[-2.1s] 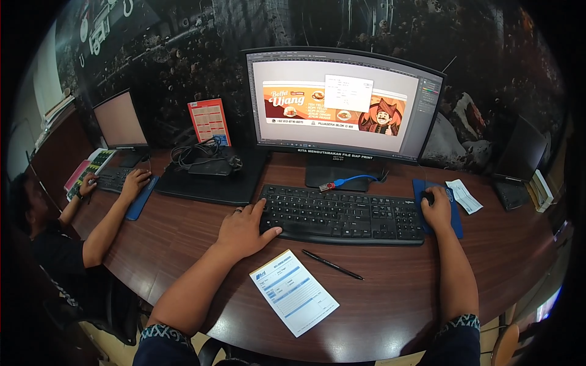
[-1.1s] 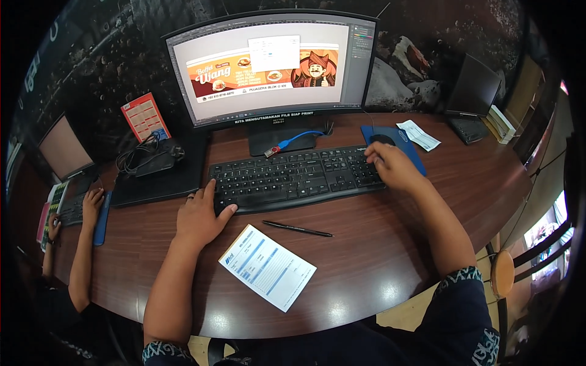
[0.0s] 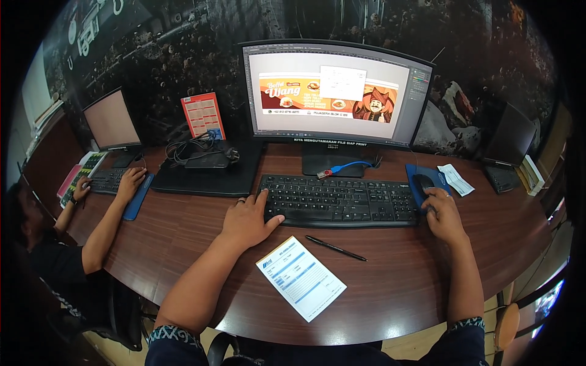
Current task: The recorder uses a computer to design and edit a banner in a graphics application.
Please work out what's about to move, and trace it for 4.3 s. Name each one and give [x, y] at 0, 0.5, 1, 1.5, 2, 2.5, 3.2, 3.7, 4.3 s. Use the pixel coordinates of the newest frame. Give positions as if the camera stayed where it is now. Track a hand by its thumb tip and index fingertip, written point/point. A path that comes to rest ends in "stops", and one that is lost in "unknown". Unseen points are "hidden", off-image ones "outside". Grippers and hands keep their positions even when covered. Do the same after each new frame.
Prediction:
right hand: [433, 211]/[427, 207] [432, 212]/[428, 204] [433, 210]/[430, 203] [432, 210]/[429, 203] [432, 210]/[429, 203] [428, 214]/[425, 208] [438, 186]/[439, 178] [421, 179]/[427, 171] [420, 183]/[422, 176]

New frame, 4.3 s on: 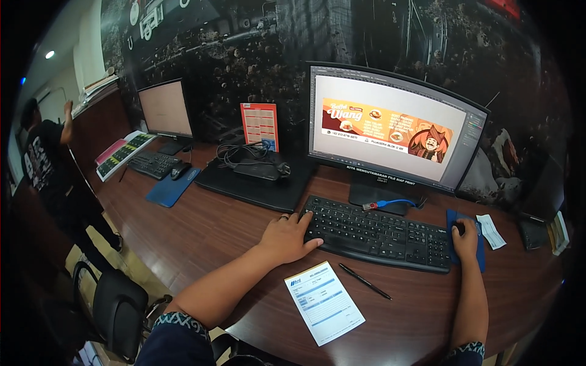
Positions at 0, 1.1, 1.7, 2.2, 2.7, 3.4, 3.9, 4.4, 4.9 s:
left hand: [319, 241]/[305, 212] [319, 240]/[305, 211] [319, 240]/[305, 211] [319, 241]/[305, 211] [319, 241]/[305, 211] [317, 241]/[304, 212] [298, 228]/[312, 216] [348, 251]/[364, 239] [302, 235]/[305, 207]

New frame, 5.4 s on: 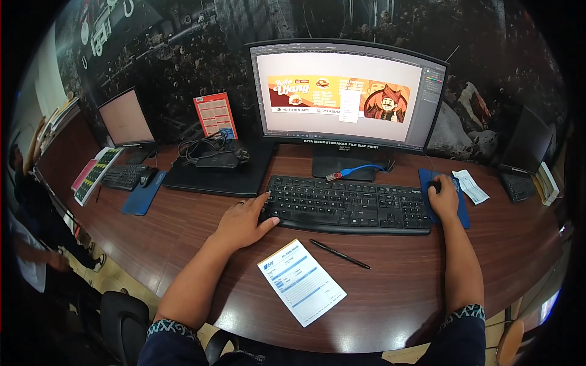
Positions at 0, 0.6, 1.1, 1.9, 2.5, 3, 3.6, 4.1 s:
left hand: [276, 221]/[264, 194] [280, 221]/[265, 193] [294, 225]/[273, 191] unknown

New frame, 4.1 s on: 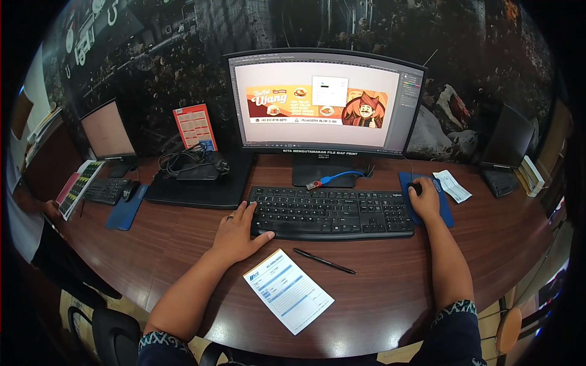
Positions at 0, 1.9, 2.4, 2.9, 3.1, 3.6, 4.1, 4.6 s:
left hand: [271, 236]/[250, 203] [272, 237]/[252, 204] [270, 235]/[251, 203] [273, 235]/[252, 203] [273, 235]/[252, 204] [249, 219]/[252, 200] [290, 234]/[304, 221] [280, 234]/[285, 206]

